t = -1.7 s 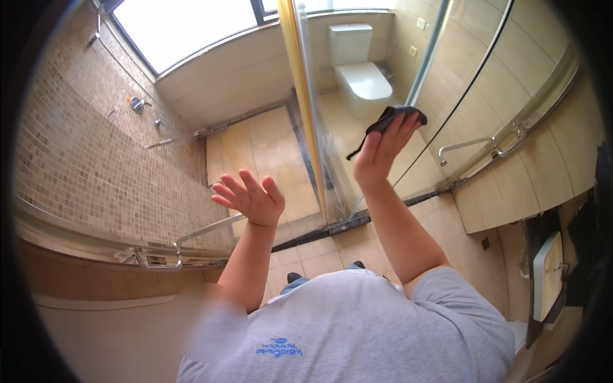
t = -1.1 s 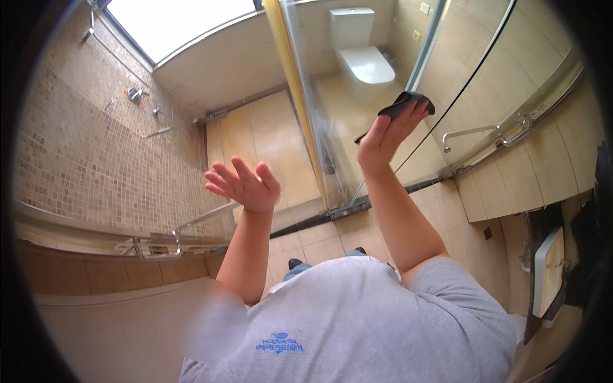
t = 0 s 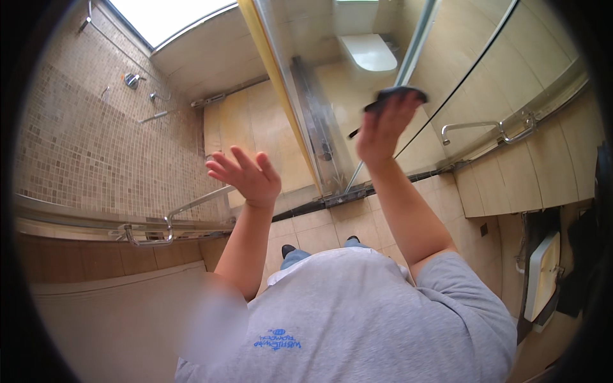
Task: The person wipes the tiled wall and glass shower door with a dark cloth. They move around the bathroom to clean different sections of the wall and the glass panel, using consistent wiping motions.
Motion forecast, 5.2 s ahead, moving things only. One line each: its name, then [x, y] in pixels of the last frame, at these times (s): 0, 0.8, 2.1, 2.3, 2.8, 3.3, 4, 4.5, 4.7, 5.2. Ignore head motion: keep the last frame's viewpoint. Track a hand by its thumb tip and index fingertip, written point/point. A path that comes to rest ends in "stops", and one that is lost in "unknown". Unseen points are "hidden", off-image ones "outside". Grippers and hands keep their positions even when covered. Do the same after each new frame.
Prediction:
dark cleaning cloth: [395, 100] [380, 128] [365, 162] [323, 169] [331, 167] [343, 168] [323, 174] [333, 178] [330, 179] [325, 183]
left hand: [263, 157]/[231, 146] [279, 166]/[254, 155] [305, 192]/[292, 186] [303, 183]/[290, 179] unknown
right hand: [361, 117]/[388, 94] [356, 137]/[387, 124] [350, 166]/[366, 157] [311, 178]/[315, 165] [318, 173]/[327, 161] [329, 172]/[342, 163] [312, 181]/[314, 172] [322, 183]/[332, 175] [324, 185]/[323, 177] [317, 190]/[316, 184]

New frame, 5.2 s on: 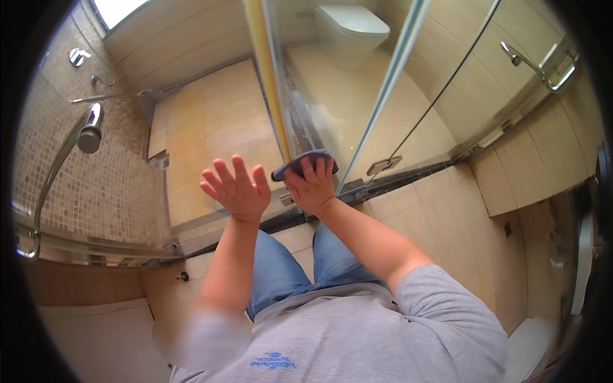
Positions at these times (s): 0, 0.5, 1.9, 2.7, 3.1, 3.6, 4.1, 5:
dark cleaning cloth: [305, 166] [321, 153] [317, 91] hidden hidden hidden hidden hidden
left hand: [258, 170]/[234, 156] [261, 172]/[239, 156] [191, 156]/[151, 144] [121, 196]/[71, 147] unknown
right hand: [291, 180]/[288, 168] [305, 166]/[315, 147] [286, 122]/[299, 88] unknown

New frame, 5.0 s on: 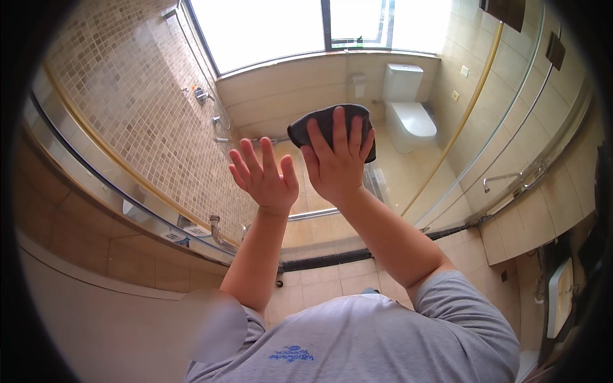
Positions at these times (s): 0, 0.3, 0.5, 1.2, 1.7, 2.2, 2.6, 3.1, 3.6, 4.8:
dark cleaning cloth: [332, 130] [399, 120] [378, 123] [323, 132] [364, 126] [327, 130] [259, 152] [250, 166] [267, 174] [245, 158]
left hand: [283, 160]/[257, 140] [239, 167]/[201, 152] [244, 166]/[207, 150] [233, 169]/[196, 154] [238, 168]/[204, 153] [212, 175]/[173, 162] [204, 176]/[172, 162] [203, 174]/[172, 160] [199, 177]/[171, 163] [268, 171]/[253, 150]
right hand: [313, 145]/[319, 118] [370, 130]/[397, 106] [348, 130]/[380, 111] [304, 143]/[315, 114] [326, 130]/[359, 104] [300, 141]/[327, 113] [245, 170]/[244, 146] [237, 181]/[232, 159] [249, 185]/[259, 160] [288, 172]/[289, 147]

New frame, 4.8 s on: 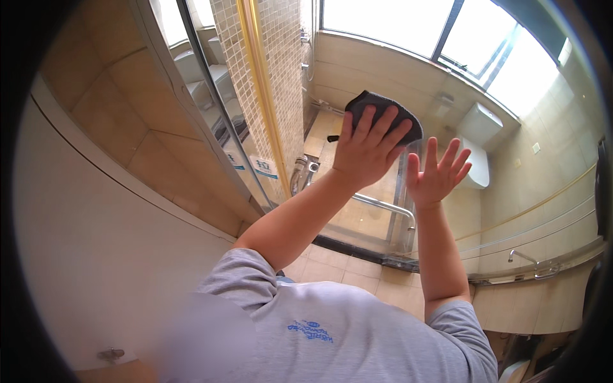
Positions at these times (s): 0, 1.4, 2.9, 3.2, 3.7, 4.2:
dark cleaning cloth: [381, 118] [294, 87] [353, 152] [306, 132] [355, 152] [389, 164]
left hand: [395, 144]/[397, 117] [326, 97]/[294, 70] [378, 170]/[360, 143] [336, 145]/[307, 118] [374, 172]/[370, 148] [402, 186]/[404, 164]

